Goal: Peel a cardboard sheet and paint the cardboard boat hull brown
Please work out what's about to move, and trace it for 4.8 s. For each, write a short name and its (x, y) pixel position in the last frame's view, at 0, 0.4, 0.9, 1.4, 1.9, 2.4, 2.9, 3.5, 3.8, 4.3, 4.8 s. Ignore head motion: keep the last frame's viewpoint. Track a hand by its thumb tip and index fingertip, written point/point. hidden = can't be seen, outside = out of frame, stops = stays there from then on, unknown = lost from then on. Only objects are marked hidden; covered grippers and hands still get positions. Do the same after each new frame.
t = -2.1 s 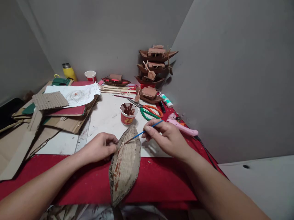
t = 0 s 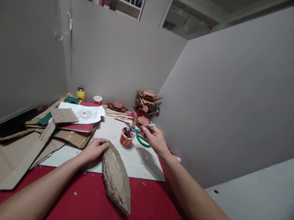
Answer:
cardboard boat hull: (116, 176) (118, 177) (119, 178) (119, 180) (118, 181) (118, 181) (117, 182) (115, 184) (116, 184) (118, 182) (118, 182)
blue paintbrush: (140, 130) (152, 134) (133, 148) (132, 152) (132, 153) (131, 153) (130, 153) (127, 161) (129, 160) (133, 158) (140, 131)
right hand: (142, 126)/(140, 128) (156, 131)/(154, 133) (139, 145)/(135, 146) (137, 150)/(134, 152) (136, 152)/(133, 153) (136, 153)/(132, 154) (135, 152)/(131, 154) (132, 157)/(128, 160) (133, 155)/(130, 160) (138, 154)/(134, 159) (142, 129)/(141, 132)

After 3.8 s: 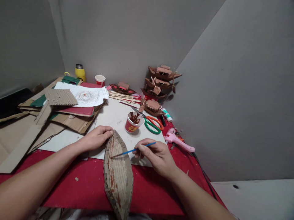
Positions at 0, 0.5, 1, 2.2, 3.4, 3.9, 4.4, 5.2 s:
cardboard boat hull: (118, 174) (120, 171) (120, 171) (120, 171) (120, 173) (118, 164) (117, 161) (116, 162)
blue paintbrush: (133, 150) (139, 149) (149, 116) (147, 135) (139, 143) (135, 142) (136, 143) (136, 153)
right hand: (139, 145)/(135, 149) (145, 144)/(140, 149) (152, 113)/(150, 118) (156, 130)/(155, 131) (145, 144)/(140, 143) (142, 143)/(135, 143) (142, 142)/(135, 144) (141, 146)/(136, 153)

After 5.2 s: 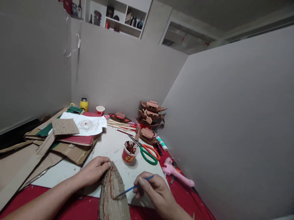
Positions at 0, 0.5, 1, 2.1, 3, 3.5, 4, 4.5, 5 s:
blue paintbrush: (134, 187) (132, 184) (134, 182) (135, 186) (135, 177) (134, 179) (135, 177) (136, 180) (136, 186)
right hand: (139, 179)/(134, 187) (137, 179)/(132, 185) (140, 176)/(136, 184) (139, 179)/(137, 188) (139, 176)/(134, 180) (137, 177)/(133, 181) (140, 174)/(135, 179) (139, 177)/(135, 183) (139, 179)/(138, 189)

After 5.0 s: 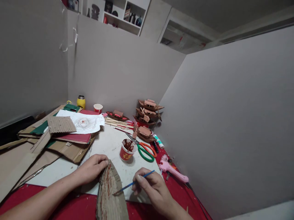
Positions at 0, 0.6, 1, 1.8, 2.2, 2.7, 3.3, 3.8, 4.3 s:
cardboard boat hull: (112, 198) (111, 203) (113, 212) (113, 213) (113, 214) (114, 213) (113, 214) (111, 212) (113, 209)
blue paintbrush: (134, 183) (132, 184) (134, 179) (134, 174) (134, 173) (135, 173) (154, 153) (135, 146) (150, 147)
right hand: (137, 177)/(135, 186) (136, 178)/(132, 187) (136, 178)/(130, 180) (136, 176)/(130, 173) (136, 175)/(130, 172) (137, 175)/(130, 172) (154, 151)/(153, 152) (133, 145)/(133, 146) (153, 144)/(152, 146)

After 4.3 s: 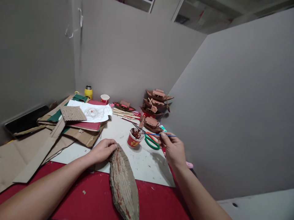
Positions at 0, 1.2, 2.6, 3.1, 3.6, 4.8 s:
blue paintbrush: (158, 135) (143, 159) (137, 158) (139, 161) (139, 162) (138, 164)
right hand: (161, 132)/(160, 134) (146, 154)/(144, 158) (140, 156)/(136, 160) (141, 158)/(137, 164) (141, 159)/(137, 165) (141, 162)/(135, 166)

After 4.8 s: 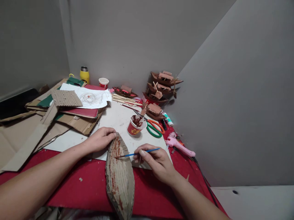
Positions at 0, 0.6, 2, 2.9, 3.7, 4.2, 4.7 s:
blue paintbrush: (137, 153) (138, 147) (140, 150) (141, 147) (138, 149) (140, 147) (142, 153)
right hand: (141, 151)/(134, 155) (142, 147)/(135, 147) (143, 147)/(138, 152) (143, 147)/(138, 149) (141, 149)/(135, 148) (143, 146)/(138, 147) (144, 149)/(140, 156)

